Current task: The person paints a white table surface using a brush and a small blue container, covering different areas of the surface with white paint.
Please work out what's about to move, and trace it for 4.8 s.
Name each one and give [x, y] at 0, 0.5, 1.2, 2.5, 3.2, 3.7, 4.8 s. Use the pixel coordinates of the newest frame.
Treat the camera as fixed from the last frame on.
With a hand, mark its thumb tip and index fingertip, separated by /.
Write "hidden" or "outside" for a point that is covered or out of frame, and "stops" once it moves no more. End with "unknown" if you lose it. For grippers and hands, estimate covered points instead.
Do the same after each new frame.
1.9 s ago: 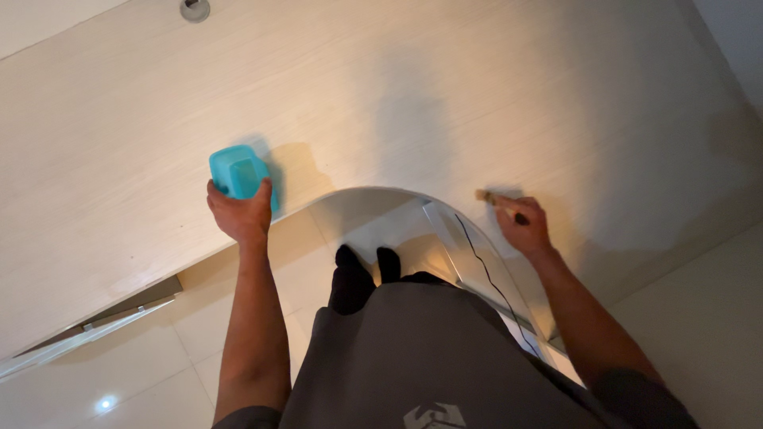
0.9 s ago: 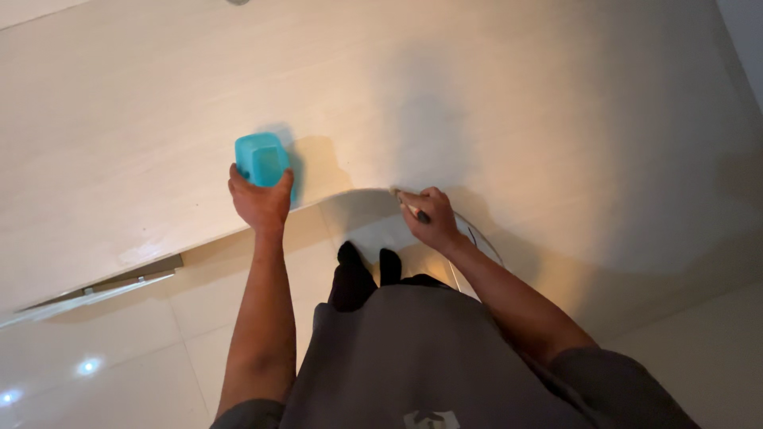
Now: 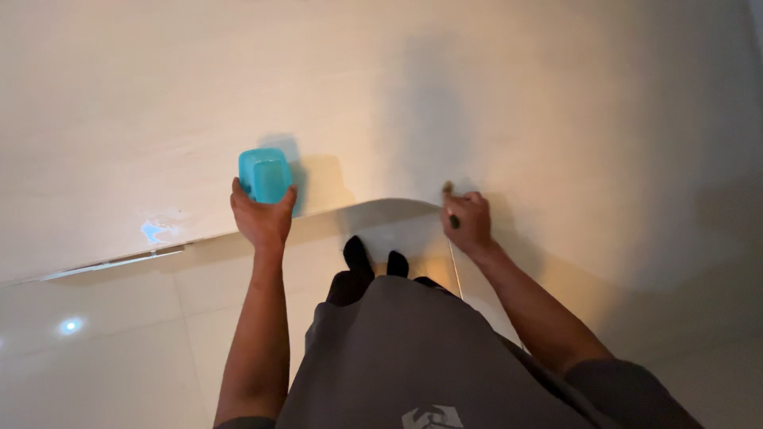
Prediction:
small blue plastic container: [266, 176] [277, 177] [314, 183] stops
small paintbrush with black-tipped handle: [451, 205] [381, 210] [326, 177] [326, 186] [328, 172] [321, 166] [324, 177]
left hand: [293, 188]/[234, 179] [303, 190]/[247, 178] [332, 209]/[287, 172] [330, 223]/[293, 170] stops
right hand: [447, 204]/[443, 196] [377, 215]/[372, 205] [320, 181]/[323, 176] [323, 195]/[322, 191] [326, 178]/[325, 170] [318, 173]/[316, 167] [336, 182]/[322, 177]

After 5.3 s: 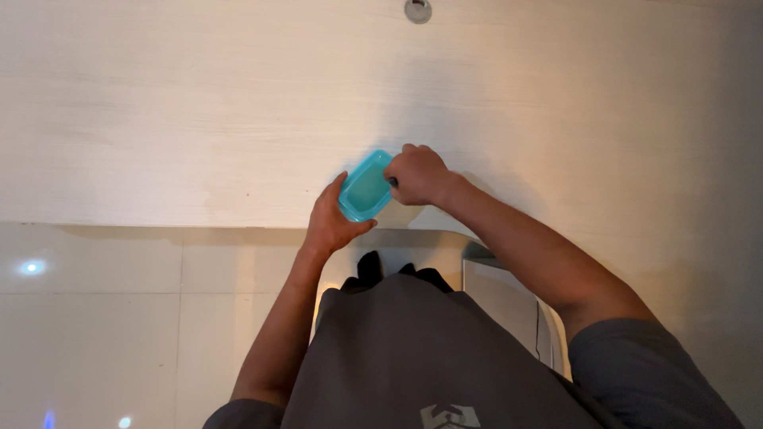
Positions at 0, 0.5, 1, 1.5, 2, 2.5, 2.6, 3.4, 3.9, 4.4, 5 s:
small blue plastic container: [367, 186] [365, 186] [360, 187] [360, 187] [359, 188] [358, 187] [359, 187] [365, 182] [372, 188] [376, 186] [352, 162]
small paintbrush with black-tipped handle: [392, 179] [382, 170] [367, 185] [361, 191] [354, 183] [354, 184] [355, 184] [401, 174] [494, 219] [465, 236] [514, 262]
left hand: [375, 225]/[343, 172] [374, 224]/[342, 172] [373, 224]/[342, 170] [374, 224]/[343, 170] [374, 224]/[345, 170] [372, 222]/[340, 169] [372, 223]/[340, 170] [372, 222]/[332, 163] [382, 221]/[351, 156] [382, 217]/[351, 154] [315, 180]/[279, 172]
right hand: [398, 186]/[396, 186] [392, 184]/[390, 183] [371, 199]/[372, 199] [366, 198]/[376, 196] [360, 194]/[345, 190] [363, 192]/[344, 191] [365, 193]/[346, 193] [405, 179]/[401, 171] [500, 218]/[497, 218] [465, 235]/[463, 230] [513, 260]/[512, 254]

